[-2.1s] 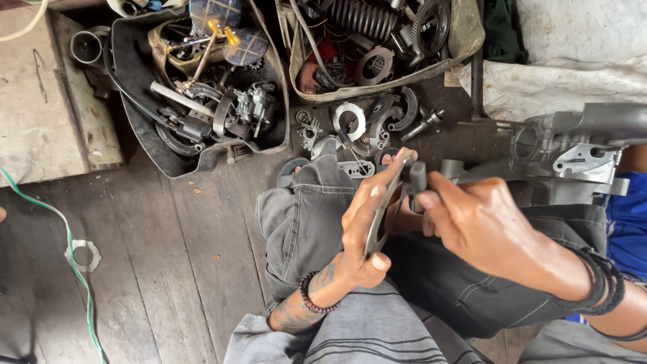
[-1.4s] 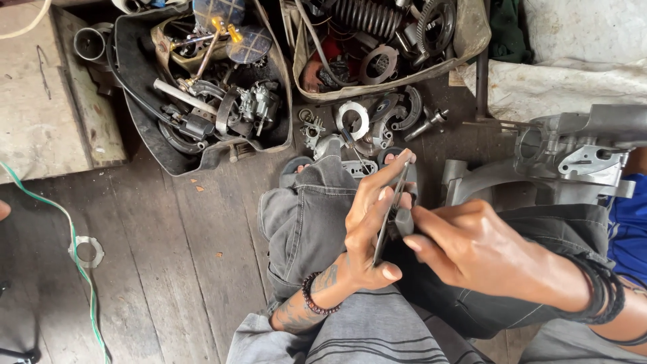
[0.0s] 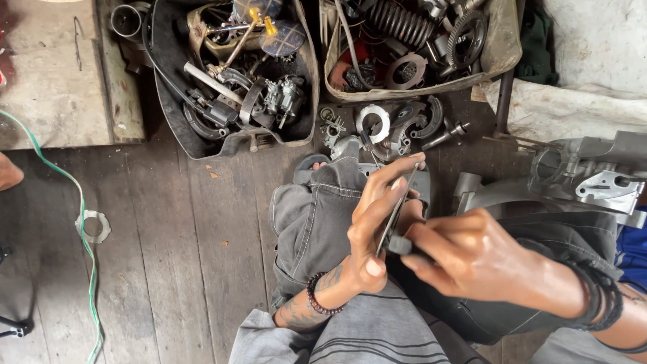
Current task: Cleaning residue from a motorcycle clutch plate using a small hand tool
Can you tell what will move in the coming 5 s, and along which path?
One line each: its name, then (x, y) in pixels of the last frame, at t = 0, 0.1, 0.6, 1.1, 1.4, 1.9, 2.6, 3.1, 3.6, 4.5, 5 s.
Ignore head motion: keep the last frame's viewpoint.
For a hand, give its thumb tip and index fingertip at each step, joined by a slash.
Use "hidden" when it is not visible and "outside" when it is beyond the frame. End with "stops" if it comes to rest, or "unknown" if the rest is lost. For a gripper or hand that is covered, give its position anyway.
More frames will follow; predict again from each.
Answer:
metal clutch plate ring: (397, 210) (403, 208) (415, 203) (408, 199) (403, 205) (399, 204) (417, 213) (406, 218) (408, 219) (396, 222) (394, 221)
small black wire brush: (406, 248) (424, 214) (428, 219) (403, 249) (417, 213) (412, 224) (444, 210) (439, 188) (442, 193) (429, 190) (425, 195)
left hand: (380, 256)/(408, 183) (390, 254)/(417, 182) (394, 241)/(430, 171) (385, 235)/(418, 174) (383, 235)/(414, 176) (381, 233)/(408, 175) (403, 260)/(428, 172) (396, 268)/(398, 169) (398, 274)/(397, 176) (365, 282)/(382, 185) (368, 275)/(380, 179)
right hand: (413, 253)/(416, 243) (427, 225)/(435, 216) (428, 228)/(431, 217) (408, 255)/(420, 249) (419, 221)/(428, 213) (417, 233)/(420, 221) (442, 219)/(450, 210) (434, 204)/(434, 201) (435, 208)/(436, 215) (424, 209)/(428, 221) (422, 218)/(421, 223)

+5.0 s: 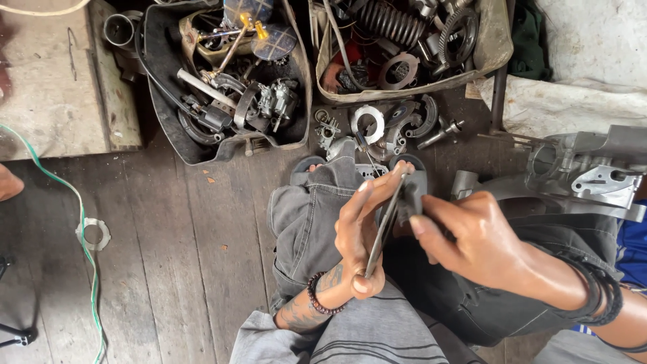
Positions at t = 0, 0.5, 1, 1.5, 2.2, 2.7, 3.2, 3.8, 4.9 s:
metal clutch plate ring: (385, 225) (389, 227) (389, 222) (393, 222) (298, 213) (302, 240) (322, 226) (348, 217) (428, 261)
small black wire brush: (416, 199) (415, 207) (406, 214) (420, 192) (456, 160) (445, 145) (447, 152) (451, 164) (451, 164)
small screwdriver with blue and amber handle: (365, 150) (365, 150) (365, 150) (365, 150) (365, 150) (365, 150) (365, 150) (365, 141) (569, 348)
left hand: (360, 281)/(371, 184) (371, 282)/(406, 196) (380, 276)/(406, 189) (364, 244)/(404, 174) (243, 216)/(271, 155) (256, 208)/(266, 171) (306, 164)/(355, 148) (313, 164)/(364, 143) (394, 247)/(449, 195)
right hand: (416, 221)/(416, 225) (421, 215)/(424, 218) (415, 226)/(418, 217) (433, 190)/(437, 198) (468, 169)/(461, 155) (453, 155)/(458, 147) (411, 150)/(417, 142) (394, 162)/(406, 145) (559, 318)/(556, 344)

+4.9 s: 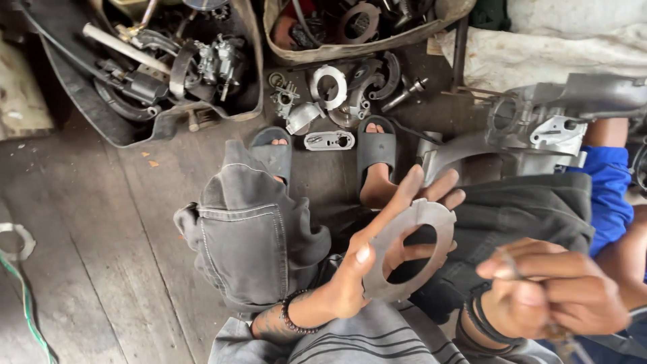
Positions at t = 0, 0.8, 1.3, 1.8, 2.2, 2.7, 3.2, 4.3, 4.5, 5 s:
metal clutch plate ring: (409, 251) (382, 233) (381, 231) (379, 232) (379, 235) (372, 235) (376, 237) (382, 237) stops
small screwdriver with blue and amber handle: (551, 322) (442, 283) (432, 281) (418, 291) (416, 294) (402, 288) (407, 292) (413, 293) (419, 297) (421, 293)
left hand: (374, 243)/(423, 173) (368, 244)/(402, 197) (371, 247)/(399, 201) (370, 251)/(398, 202) (370, 256)/(393, 205) (366, 257)/(390, 202) (370, 260)/(393, 206) (376, 258)/(393, 206) (373, 256)/(397, 207) (376, 261)/(397, 209)
right hand: (526, 284)/(521, 307) (420, 249)/(431, 243) (412, 238)/(427, 244) (411, 247)/(421, 258) (410, 249)/(419, 263) (408, 239)/(420, 249) (404, 246)/(415, 252) (406, 243)/(414, 252) stops

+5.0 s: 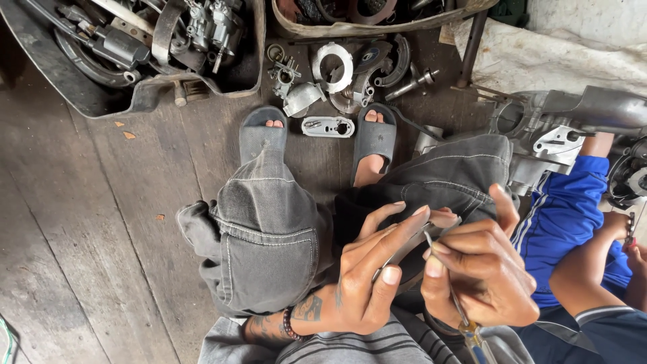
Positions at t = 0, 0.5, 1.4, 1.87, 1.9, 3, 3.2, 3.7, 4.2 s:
metal clutch plate ring: (409, 245) (408, 243) (425, 241) (435, 234) (438, 235) (433, 233) stops
small screwdriver with blue and amber handle: (463, 316) (462, 313) (567, 305) (501, 293) (503, 292) (500, 293) (503, 285) (503, 290) (504, 283)
left hand: (402, 271)/(426, 214) (402, 269)/(426, 211) (378, 249)/(401, 200) (415, 256)/(420, 209) (417, 256)/(423, 212) (418, 250)/(426, 206) (419, 252)/(420, 205) stops
right hand: (429, 249)/(435, 260) (430, 246)/(437, 257) (545, 259)/(544, 251) (462, 240)/(479, 240) (463, 239)/(478, 240) (461, 228)/(476, 244) (464, 221)/(474, 229) (463, 228)/(471, 241) (464, 216)/(479, 229)

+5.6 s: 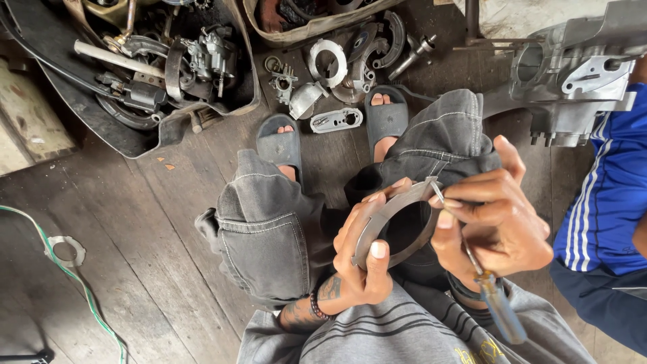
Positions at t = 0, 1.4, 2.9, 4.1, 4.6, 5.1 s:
right hand: (440, 210)/(443, 211) (433, 212)/(450, 228) (430, 223)/(449, 244) (438, 218)/(454, 232) stops

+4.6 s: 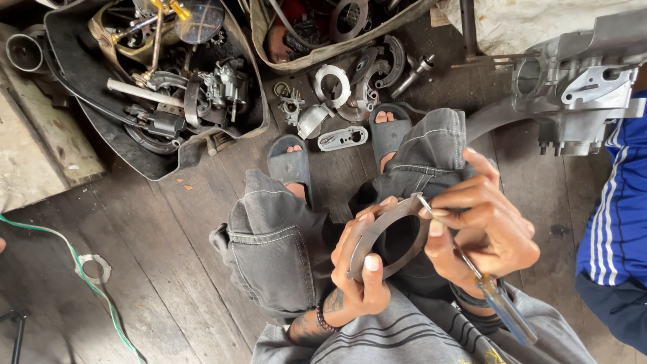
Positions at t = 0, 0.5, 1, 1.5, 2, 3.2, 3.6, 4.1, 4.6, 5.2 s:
metal clutch plate ring: (390, 238) (389, 238) (390, 239) (389, 238) (389, 237) (384, 231) (366, 231) (350, 231) (362, 246) (384, 223)
small screwdriver with blue and amber handle: (480, 276) (479, 281) (476, 285) (476, 279) (476, 281) (474, 283) (545, 266) (473, 252) (475, 259) (475, 276)
left hand: (380, 256)/(373, 214) (380, 257)/(373, 216) (381, 258)/(375, 215) (381, 257)/(375, 214) (379, 258)/(372, 215) (364, 245)/(354, 199) (332, 248)/(315, 196) (275, 221)/(337, 156) (342, 277)/(322, 188) (369, 221)/(384, 184)
right hand: (427, 217)/(440, 232) (426, 222)/(441, 236) (425, 226)/(442, 240) (426, 218)/(441, 233) (425, 224)/(440, 239) (414, 230)/(425, 241) (507, 218)/(461, 220) (411, 232)/(411, 195) (424, 235)/(410, 217) (416, 218)/(427, 216)

